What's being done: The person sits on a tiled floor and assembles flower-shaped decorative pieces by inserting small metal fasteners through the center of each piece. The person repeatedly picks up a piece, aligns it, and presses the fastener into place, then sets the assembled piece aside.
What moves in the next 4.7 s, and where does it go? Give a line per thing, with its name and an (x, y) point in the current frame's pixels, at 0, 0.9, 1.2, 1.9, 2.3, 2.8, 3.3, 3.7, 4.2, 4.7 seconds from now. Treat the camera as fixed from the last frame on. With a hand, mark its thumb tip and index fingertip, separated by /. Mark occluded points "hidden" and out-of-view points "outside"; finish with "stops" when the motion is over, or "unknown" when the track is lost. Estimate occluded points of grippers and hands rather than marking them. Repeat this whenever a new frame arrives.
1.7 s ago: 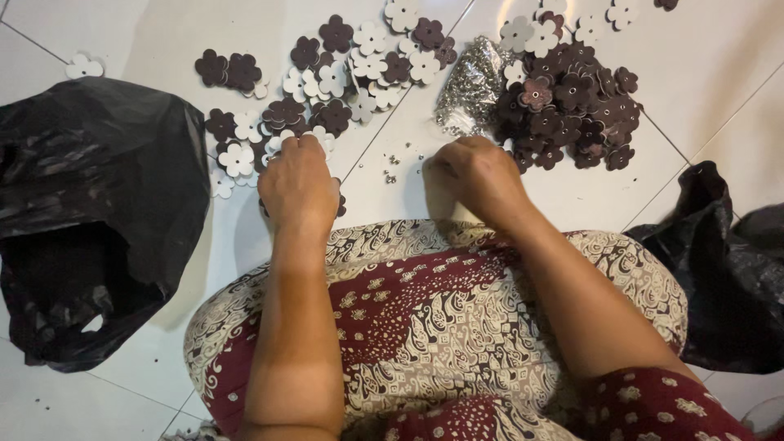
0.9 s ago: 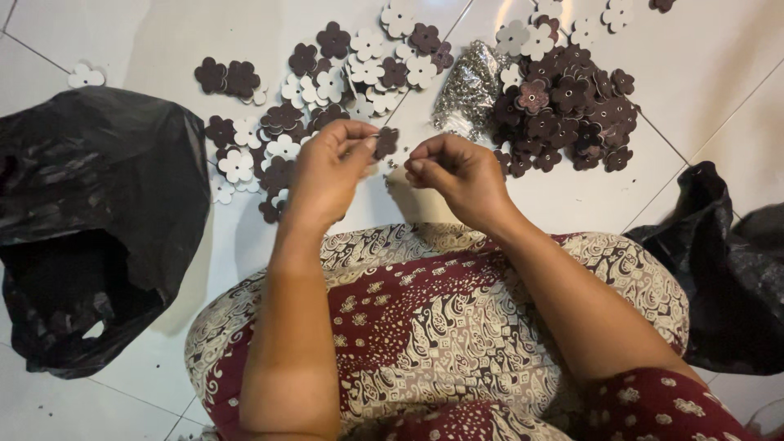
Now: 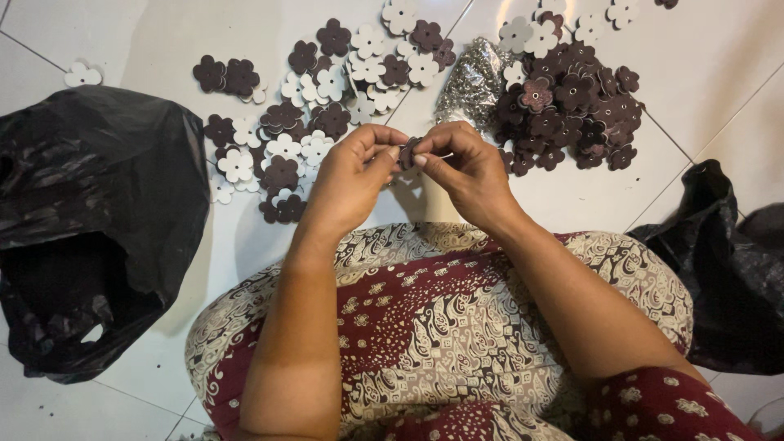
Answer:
brown flower-shaped piece: (409, 153) (411, 156) (420, 165) (424, 166) (530, 106) hidden hidden hidden hidden hidden
brown flower-shaped piece: hidden hidden hidden hidden hidden hidden hidden (386, 152) (409, 146) (410, 148)
left hand: (394, 151)/(405, 143) (406, 160)/(402, 145) (416, 173)/(412, 144) (420, 174)/(419, 143) (336, 179)/(329, 158) (313, 173)/(319, 183) (302, 180)/(307, 174) (377, 156)/(376, 129) (400, 146)/(408, 118) (401, 150)/(396, 112)
right hand: (419, 160)/(420, 156) (424, 164)/(422, 140) (421, 175)/(422, 143) (433, 181)/(427, 142) (520, 110)/(524, 94) (423, 162)/(425, 153) (423, 159)/(432, 149) (424, 155)/(420, 153) stops

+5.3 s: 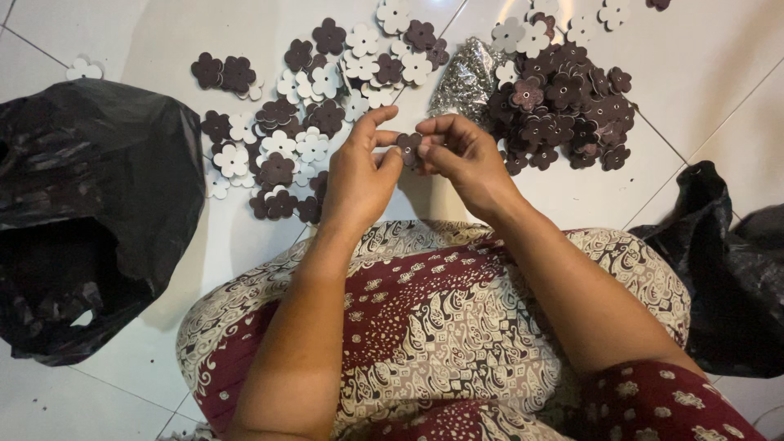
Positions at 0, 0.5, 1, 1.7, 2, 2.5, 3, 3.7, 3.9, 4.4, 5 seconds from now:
brown flower-shaped piece: hidden hidden hidden hidden hidden hidden (346, 169) (388, 143) (390, 145) (393, 150) (394, 151)
left hand: (393, 155)/(387, 114) (400, 164)/(395, 124) (413, 164)/(414, 129) (287, 183)/(301, 162) (324, 189)/(315, 167) (312, 188)/(318, 181) (352, 179)/(341, 166) (380, 156)/(378, 138) (387, 151)/(388, 138) stops
right hand: (424, 150)/(420, 132) (412, 167)/(410, 142) (422, 168)/(421, 137) (407, 153)/(412, 145) (405, 153)/(403, 147) (409, 150)/(410, 139) (409, 151)/(408, 142) (404, 157)/(402, 143) (405, 158)/(403, 144) (402, 162)/(405, 152) (409, 154)/(402, 141)

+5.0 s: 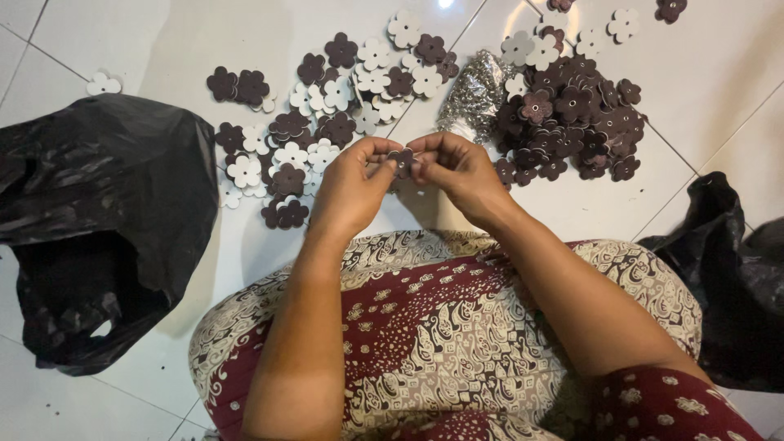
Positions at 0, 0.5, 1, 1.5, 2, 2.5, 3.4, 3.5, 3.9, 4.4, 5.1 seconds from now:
brown flower-shaped piece: (403, 160) (409, 168) (411, 177) (447, 172) hidden hidden hidden hidden hidden hidden hidden
brown flower-shaped piece: hidden hidden hidden hidden hidden hidden (357, 156) (357, 156) (384, 158) (394, 158) (403, 164)
left hand: (394, 164)/(398, 152) (407, 178)/(393, 143) (405, 185)/(398, 139) (364, 181)/(355, 145) (324, 213)/(318, 207) (341, 215)/(341, 199) (343, 150)/(344, 132) (350, 141)/(350, 124) (382, 157)/(373, 115) (388, 165)/(373, 118) (394, 172)/(375, 114)
right hand: (418, 164)/(411, 150) (412, 173)/(410, 149) (412, 185)/(409, 140) (454, 180)/(451, 160) (517, 171)/(522, 158) (405, 192)/(403, 181) (405, 181)/(404, 174) (405, 173)/(404, 171) (403, 168)/(402, 164) (404, 170)/(407, 167) (404, 171)/(413, 156)

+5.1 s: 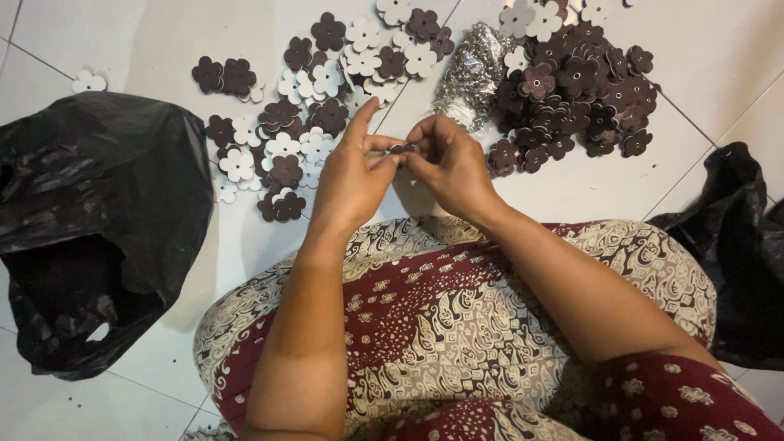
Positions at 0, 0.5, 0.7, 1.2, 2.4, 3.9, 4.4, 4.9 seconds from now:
left hand: (393, 158)/(370, 98) (390, 166)/(375, 105) (385, 152)/(364, 98) (334, 194)/(333, 184) (383, 156)/(377, 131) (391, 156)/(383, 114) (392, 169)/(391, 132) (313, 197)/(319, 197)
right hand: (404, 156)/(412, 141) (406, 164)/(404, 141) (414, 160)/(411, 136) (459, 145)/(450, 134) (397, 159)/(399, 151) (404, 147)/(401, 139) (398, 168)/(399, 153) (453, 137)/(451, 130)

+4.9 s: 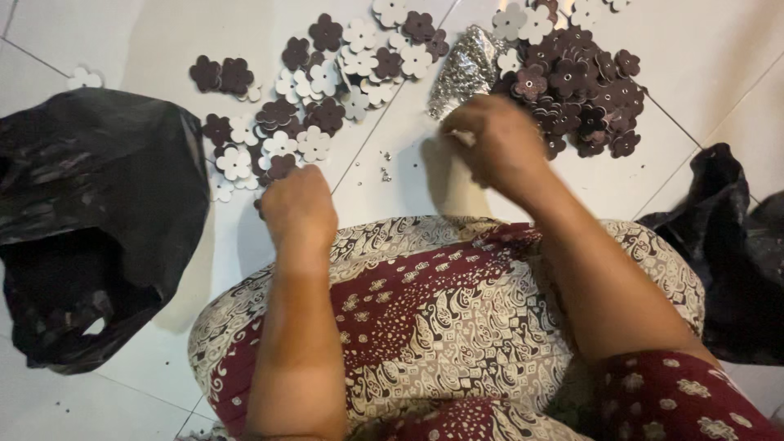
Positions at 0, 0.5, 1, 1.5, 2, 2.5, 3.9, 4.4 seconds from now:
brown flower-shaped piece: hidden (348, 188) (367, 150) (377, 141) (389, 141) (397, 144) hidden hidden
left hand: (309, 197)/(314, 198) (343, 191)/(339, 180) (360, 145)/(358, 135) (373, 146)/(371, 125) (377, 146)/(362, 100) (384, 150)/(373, 99) (328, 163)/(307, 131) (334, 153)/(316, 129)
right hand: (448, 138)/(445, 131) (392, 187)/(396, 173) (398, 166)/(399, 159) (405, 139)/(399, 136) (402, 149)/(396, 137) (399, 149)/(402, 130) (401, 182)/(405, 173) (394, 187)/(402, 176)

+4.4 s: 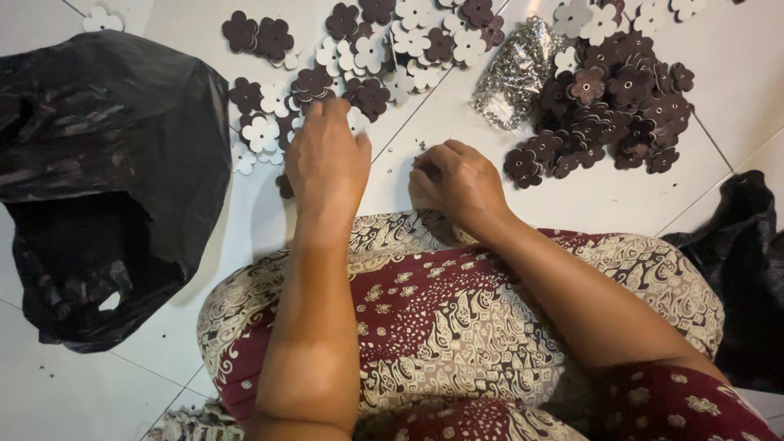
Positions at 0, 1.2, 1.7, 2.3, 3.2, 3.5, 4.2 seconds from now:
brown flower-shaped piece: hidden (425, 139) (421, 144) (415, 158) hidden hidden hidden
left hand: (359, 134)/(343, 107) (415, 133)/(424, 124) (409, 133)/(417, 119) (413, 162)/(420, 130) (380, 151)/(361, 114) (379, 145)/(357, 112) (372, 113)/(375, 103)
right hand: (416, 176)/(424, 166) (422, 152)/(438, 144) (433, 144)/(431, 126) (417, 159)/(424, 135) (430, 165)/(429, 157) (415, 162)/(427, 153) (440, 167)/(442, 156)

